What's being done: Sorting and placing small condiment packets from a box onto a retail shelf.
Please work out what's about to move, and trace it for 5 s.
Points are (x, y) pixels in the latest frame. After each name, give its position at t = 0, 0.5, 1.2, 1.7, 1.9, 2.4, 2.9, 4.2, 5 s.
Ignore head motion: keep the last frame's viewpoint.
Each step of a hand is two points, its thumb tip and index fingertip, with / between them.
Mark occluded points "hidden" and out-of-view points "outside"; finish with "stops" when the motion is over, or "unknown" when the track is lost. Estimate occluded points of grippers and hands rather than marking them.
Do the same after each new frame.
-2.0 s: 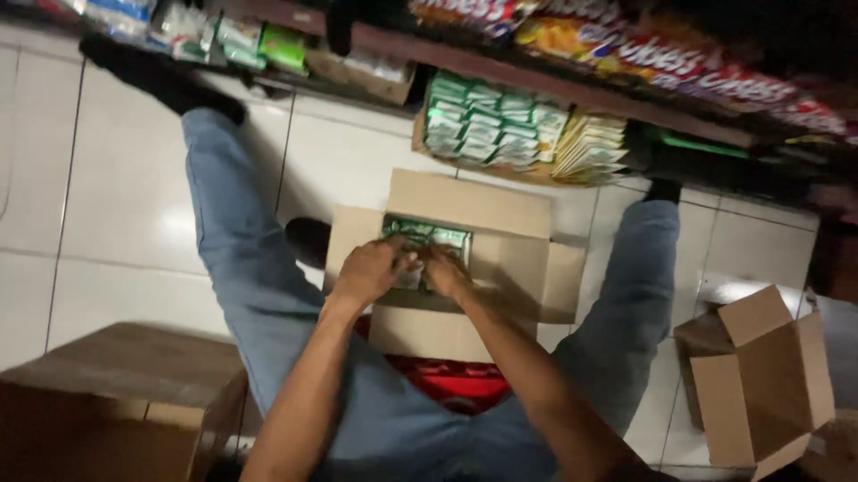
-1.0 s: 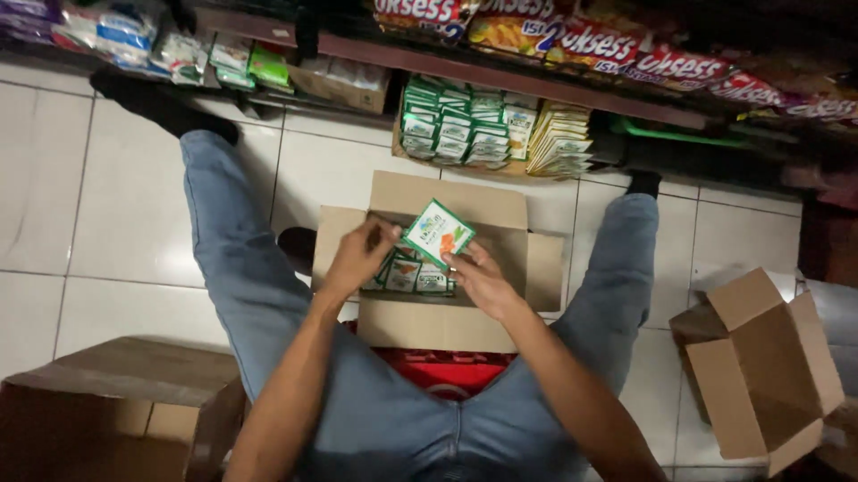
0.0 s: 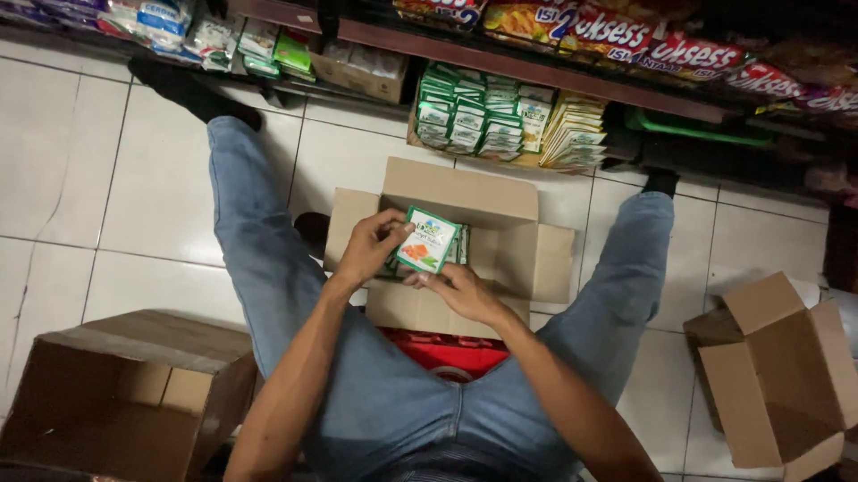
green and white spice sachet: (428, 241) (421, 253) (448, 233) (516, 155) (504, 161) (496, 158) stops
left hand: (411, 230)/(412, 228) (411, 233)/(412, 232) (421, 239)/(423, 231) (423, 242)/(426, 238) (428, 248)/(431, 242) (434, 250)/(436, 248) (435, 251)/(435, 247) (437, 252)/(436, 251) (433, 254)/(431, 253)
right hand: (425, 276)/(413, 279) (422, 283)/(409, 282) (462, 242)/(462, 228) (520, 162)/(520, 150) (508, 167)/(510, 158) (501, 178)/(503, 170) (487, 179)/(493, 163) (511, 155)/(512, 135) (521, 157)/(530, 129)

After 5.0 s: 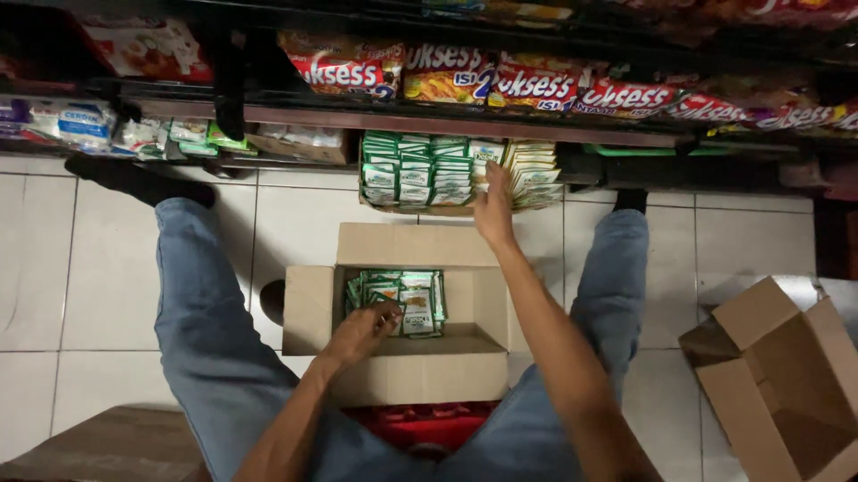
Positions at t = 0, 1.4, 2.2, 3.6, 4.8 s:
green and white spice sachet: hidden (391, 315) (400, 332) (481, 229) (466, 206)
left hand: (399, 319)/(399, 315) (373, 304)/(367, 295) (395, 330)/(391, 319) (399, 327)/(400, 317) (392, 308)/(389, 301)
right hand: (483, 193)/(488, 164) (412, 302)/(419, 314) (406, 366)/(401, 349) (488, 243)/(493, 227) (428, 307)/(425, 294)

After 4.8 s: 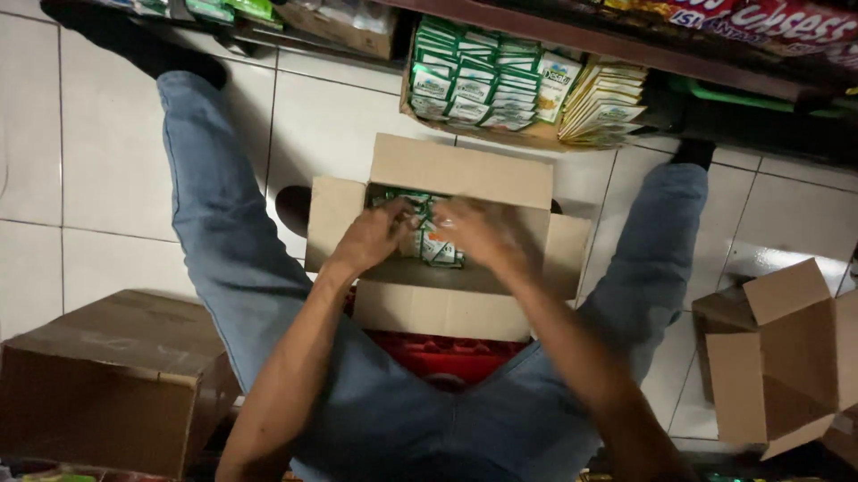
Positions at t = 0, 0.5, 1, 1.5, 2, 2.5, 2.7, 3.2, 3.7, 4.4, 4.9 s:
green and white spice sachet: hidden hidden (428, 205) (427, 263) (422, 257) (428, 262) (450, 238) (541, 141) (521, 128) (515, 129) (522, 134)
left hand: (413, 220)/(409, 213) (409, 217)/(404, 211) (423, 219)/(420, 229) (428, 264)/(423, 255) (424, 259)/(420, 249) (430, 261)/(427, 248) (428, 250)/(422, 236) (469, 220)/(468, 180) (495, 183)/(492, 136) (492, 187)/(490, 138) (414, 247)/(414, 233)
right hand: (447, 227)/(446, 214) (422, 239)/(420, 233) (429, 250)/(433, 237) (452, 257)/(457, 246) (447, 269)/(452, 265) (445, 261)/(451, 257) (472, 237)/(478, 228) (555, 148)/(559, 137) (532, 146)/(528, 134) (519, 142)/(523, 125) (437, 252)/(435, 237)

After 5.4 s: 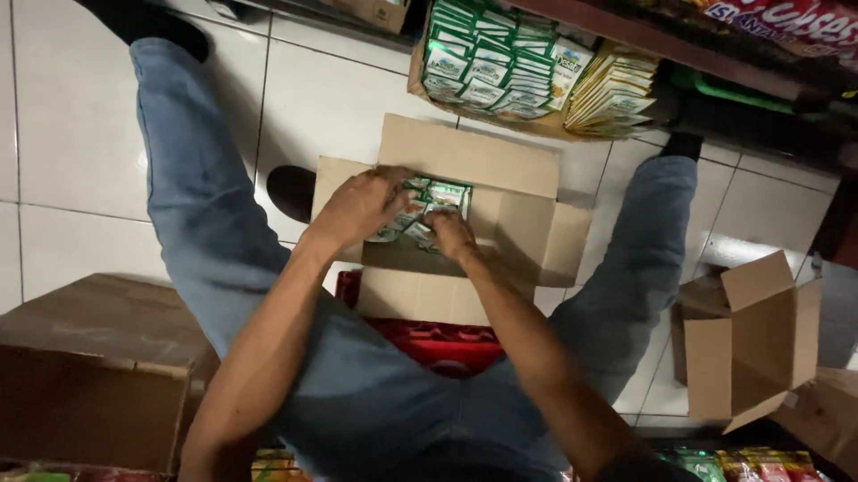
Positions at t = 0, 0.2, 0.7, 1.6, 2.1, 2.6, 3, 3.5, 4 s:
green and white spice sachet: (421, 230) (426, 227) (494, 210) (488, 225) (483, 219) (484, 219) (503, 228) (547, 123) (535, 116)
left hand: (409, 195)/(407, 176) (410, 196)/(410, 175) (460, 231)/(454, 212) (461, 251)/(458, 244) (459, 248)/(459, 236) (459, 247)/(455, 238) (458, 251)/(456, 232) (451, 246)/(449, 233) (449, 248)/(445, 234)
right hand: (428, 228)/(429, 218) (434, 231)/(436, 218) (504, 220)/(491, 208) (499, 233)/(478, 238) (505, 227)/(481, 226) (511, 223)/(488, 225) (521, 219)/(521, 204) (546, 130)/(547, 119) (533, 128)/(535, 117)

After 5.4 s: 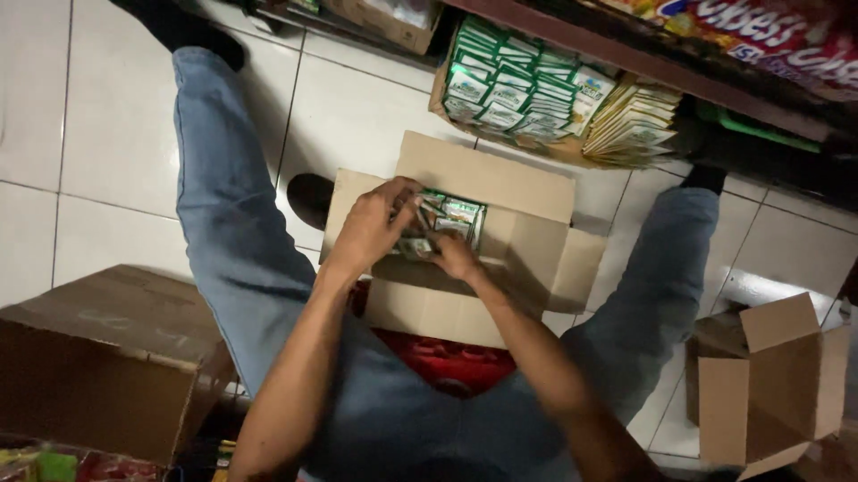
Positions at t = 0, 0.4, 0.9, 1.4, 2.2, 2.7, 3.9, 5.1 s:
green and white spice sachet: (424, 225) (455, 219) (468, 223) (469, 254) (469, 245) (563, 137) (543, 128) (543, 124)
left hand: (416, 199)/(417, 188) (420, 210)/(422, 197) (452, 250)/(451, 235) (461, 254)/(464, 241) (454, 248)/(454, 234) (452, 260)/(447, 244) (442, 260)/(437, 241) (414, 212)/(415, 198)
right hand: (424, 254)/(423, 233) (476, 239)/(464, 235) (476, 264)/(456, 266) (440, 289)/(419, 280) (487, 256)/(482, 243) (575, 158)/(574, 142) (548, 145)/(551, 136) (429, 220)/(428, 221)

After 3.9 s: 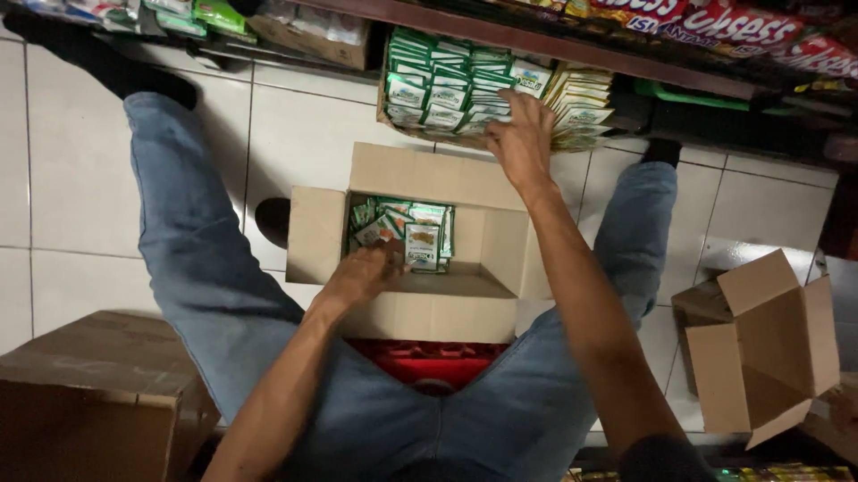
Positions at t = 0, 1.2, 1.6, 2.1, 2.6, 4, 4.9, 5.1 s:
green and white spice sachet: hidden hidden (403, 237) (426, 239) (422, 260) (502, 151) (481, 130) (481, 130)
left hand: (399, 269)/(394, 251) (356, 226)/(358, 212) (368, 231)/(359, 218) (408, 262)/(408, 246) (402, 261)/(407, 255) (403, 272)/(400, 262) (400, 265)/(394, 252) (400, 264)/(395, 252)
right hand: (485, 146)/(486, 137) (395, 232)/(395, 234) (412, 249)/(416, 226) (428, 264)/(425, 244) (431, 268)/(426, 253) (517, 163)/(514, 150) (490, 141)/(492, 124) (485, 147)/(489, 137)

